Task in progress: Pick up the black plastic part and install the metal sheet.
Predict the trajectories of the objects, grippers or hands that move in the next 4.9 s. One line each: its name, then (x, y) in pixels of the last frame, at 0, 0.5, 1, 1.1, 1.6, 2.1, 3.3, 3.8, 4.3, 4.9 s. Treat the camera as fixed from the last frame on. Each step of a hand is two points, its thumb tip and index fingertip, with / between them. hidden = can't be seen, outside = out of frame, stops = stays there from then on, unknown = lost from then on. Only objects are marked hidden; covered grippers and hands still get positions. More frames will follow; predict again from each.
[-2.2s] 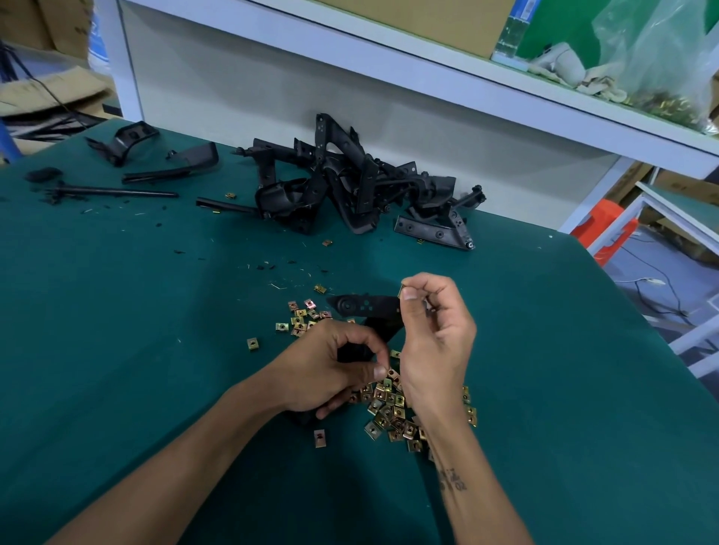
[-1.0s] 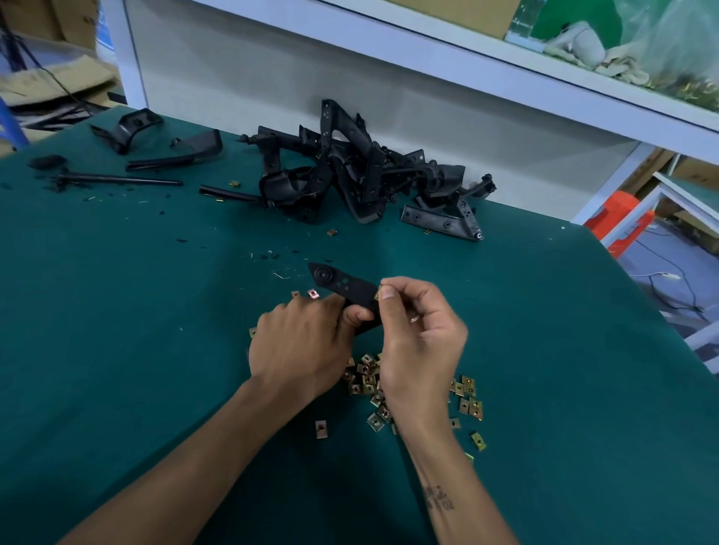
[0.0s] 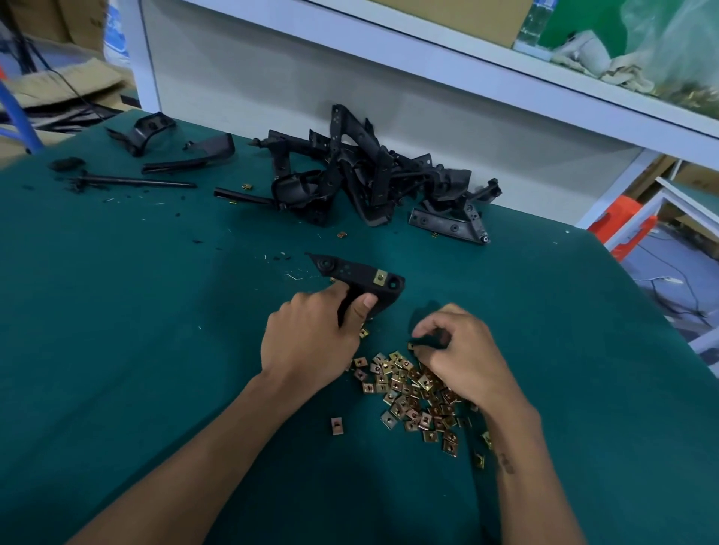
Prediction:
black plastic bracket: (354, 292) (374, 315) (380, 320) (380, 322) (382, 324) (385, 324) (383, 322) (381, 323) (374, 320) (376, 325)
small brass metal clip: (381, 278) (404, 315) (410, 327) (409, 329) (411, 333) (413, 337) hidden hidden (412, 334) (386, 292)
small brass metal clip: (411, 346) (415, 321) (420, 290) (415, 290) (398, 296) (402, 297) (387, 298) (388, 302) (384, 307) (383, 312)
left hand: (371, 291)/(345, 314) (390, 323)/(364, 324) (394, 331)/(376, 324) (394, 332)/(374, 326) (394, 333)/(367, 332) (398, 337)/(371, 331) (391, 335)/(367, 336) (388, 336)/(363, 344) (373, 334)/(350, 350) (380, 332)/(364, 334)
right hand: (415, 348)/(410, 338) (418, 340)/(414, 343) (416, 298)/(417, 283) (406, 297)/(411, 277) (403, 297)/(396, 288) (406, 291)/(400, 289) (389, 293)/(395, 291) (389, 297)/(393, 302) (390, 310)/(390, 312) (399, 300)/(384, 308)

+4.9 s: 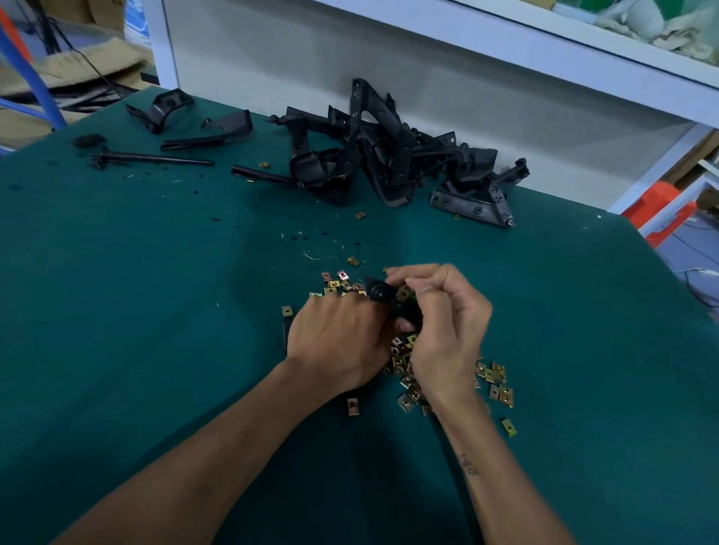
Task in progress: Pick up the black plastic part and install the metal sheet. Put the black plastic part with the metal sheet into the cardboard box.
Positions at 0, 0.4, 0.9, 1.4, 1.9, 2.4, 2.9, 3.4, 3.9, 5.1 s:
black plastic bracket: (395, 307) (399, 308) (374, 269) outside hidden hidden hidden hidden hidden hidden
black plastic bracket: (472, 208) (472, 208) (472, 208) (472, 208) (472, 208) (472, 208) (475, 206) (444, 236) (387, 289) (345, 290)
small brass metal clip: (407, 273) (390, 246) (371, 213) outside hidden hidden hidden hidden hidden hidden
small brass metal clip: (404, 293) (399, 297) (337, 230) outside hidden hidden hidden hidden hidden hidden
left hand: (399, 314)/(382, 316) (398, 319)/(375, 325) (374, 254)/(365, 284) outside outside (449, 304)/(467, 313) (382, 280)/(396, 287) (377, 261)/(396, 282) (399, 262)/(407, 278) (360, 262)/(367, 269)
right hand: (421, 281)/(405, 289) (412, 280)/(404, 303) (412, 312)/(413, 335) outside outside (568, 361)/(557, 351) (447, 230)/(451, 236) (454, 227)/(443, 234) (399, 290)/(384, 304) (400, 310)/(402, 312)

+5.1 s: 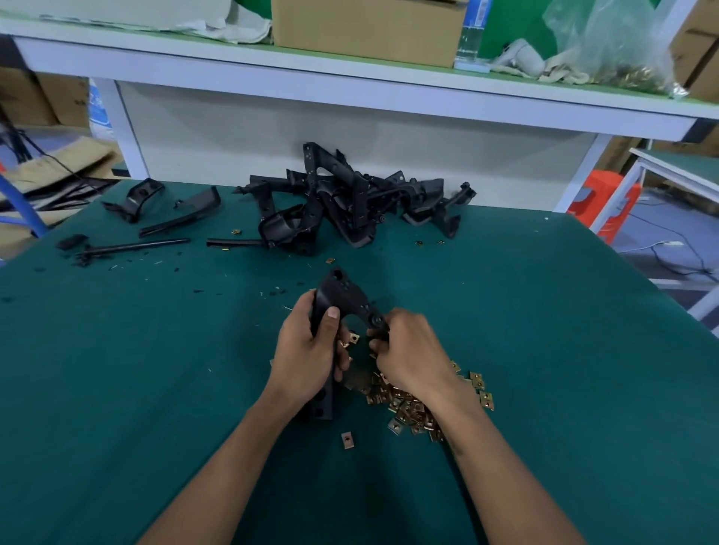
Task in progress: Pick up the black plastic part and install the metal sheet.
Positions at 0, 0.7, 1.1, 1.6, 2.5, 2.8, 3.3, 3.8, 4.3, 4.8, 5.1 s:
black plastic bracket: (328, 331) (326, 334) (328, 332) (339, 334) (343, 336) stops
left hand: (332, 306)/(339, 311) (333, 305)/(333, 319) (333, 306)/(338, 315) (346, 307)/(353, 307) (349, 310)/(358, 309) (350, 309)/(359, 306) (350, 309)/(357, 310) (350, 309)/(358, 309) (355, 308)/(361, 305) (362, 309)/(364, 304) (353, 307)/(358, 304)
right hand: (379, 341)/(380, 342) (402, 349)/(384, 339) (401, 350)/(393, 347) (392, 309)/(388, 292) (396, 311)/(394, 298) (406, 307)/(399, 297) (404, 302)/(397, 294) (397, 308)/(387, 306) (402, 308)/(392, 316) (405, 311)/(396, 323) (392, 309)/(379, 317)

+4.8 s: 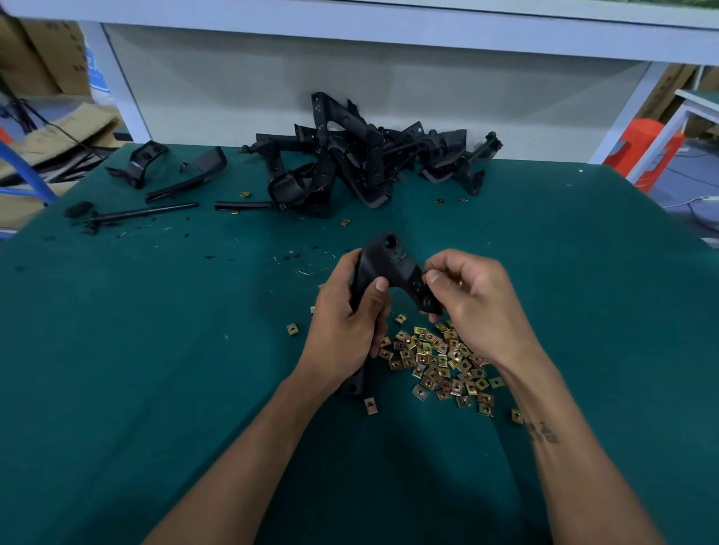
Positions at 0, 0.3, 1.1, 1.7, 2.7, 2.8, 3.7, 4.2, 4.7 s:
black plastic bracket: (367, 301) (363, 299) (339, 293) (346, 296) (384, 317) (383, 317) (378, 309) stops
small brass metal clip: (425, 278) (411, 278) (376, 259) (391, 265) (433, 305) (432, 305) (430, 296) stops
small brass metal clip: hidden hidden hidden hidden (424, 253) (424, 254) (418, 255) (418, 256) (405, 266)
left hand: (383, 271)/(385, 266) (373, 269)/(378, 266) (341, 265)/(347, 271) (352, 267)/(356, 279) (397, 290)/(400, 283) (396, 289)/(399, 282) (393, 282)/(394, 275) stops
right hand: (429, 272)/(420, 285) (415, 270)/(402, 279) (397, 305)/(397, 302) (432, 278)/(421, 270) (428, 257)/(420, 258) (427, 259)/(427, 254) (421, 251)/(427, 250) (424, 249)/(428, 253) (429, 247)/(413, 277)

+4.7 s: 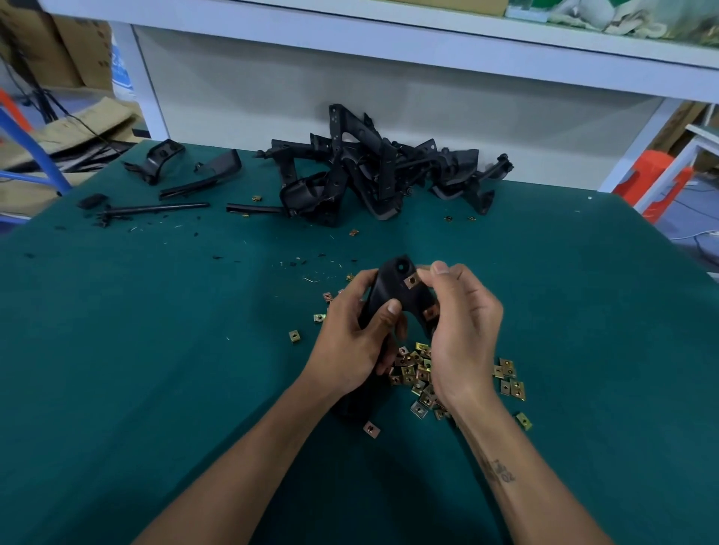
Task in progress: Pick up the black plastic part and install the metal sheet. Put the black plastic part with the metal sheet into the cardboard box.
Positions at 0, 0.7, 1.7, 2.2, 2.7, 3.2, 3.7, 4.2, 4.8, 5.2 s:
black plastic bracket: (380, 323) (326, 283) outside hidden hidden hidden hidden hidden hidden hidden
black plastic bracket: (371, 198) (371, 198) (371, 198) (371, 198) (371, 198) (362, 189) (444, 199) (346, 271) (350, 295) (361, 310)
small brass metal clip: (431, 312) (333, 230) hidden hidden hidden hidden hidden hidden hidden hidden
small brass metal clip: (411, 281) (300, 224) hidden hidden hidden hidden hidden hidden hidden hidden
left hand: (397, 296)/(399, 287) (311, 255)/(326, 257) outside unknown
right hand: (437, 264)/(419, 293) (374, 300)/(365, 310) outside unknown

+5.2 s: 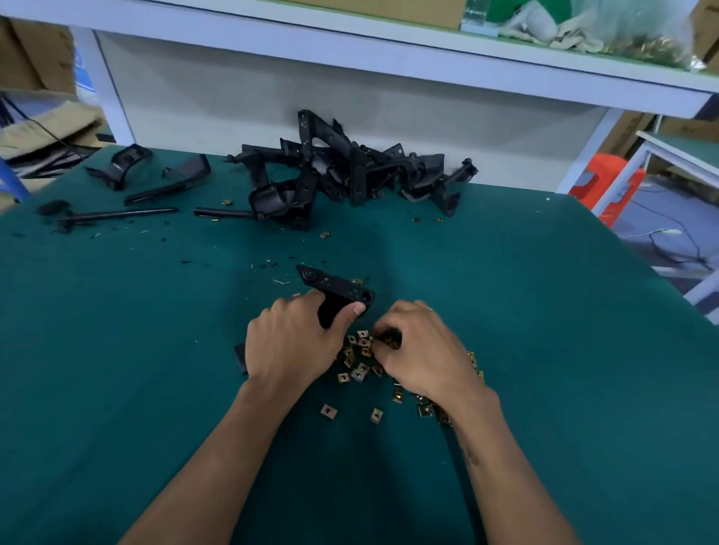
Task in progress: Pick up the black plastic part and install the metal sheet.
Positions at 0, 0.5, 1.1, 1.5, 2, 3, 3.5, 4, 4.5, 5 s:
black plastic bracket: (327, 308) (332, 313) (330, 316) (329, 317) (334, 321) (324, 321) (319, 320) (313, 313) (314, 317) (321, 320)
small brass metal clip: hidden (409, 294) (392, 295) (397, 291) (385, 305) (377, 304) (372, 312) (368, 300) stops
left hand: (359, 301)/(311, 328) (371, 316)/(330, 324) (378, 320)/(341, 316) (373, 321)/(341, 313) (375, 322)/(344, 313) (372, 319)/(333, 325) (370, 320)/(333, 327) (362, 310)/(333, 316) (364, 311)/(328, 325) (365, 315)/(328, 329)
right hand: (373, 338)/(371, 329) (405, 303)/(400, 292) (398, 299)/(382, 289) (396, 296)/(394, 285) (386, 301)/(392, 292) (381, 305)/(378, 309) (380, 310)/(370, 310) (407, 298)/(378, 302) (396, 341)/(381, 330) (399, 347)/(386, 335)

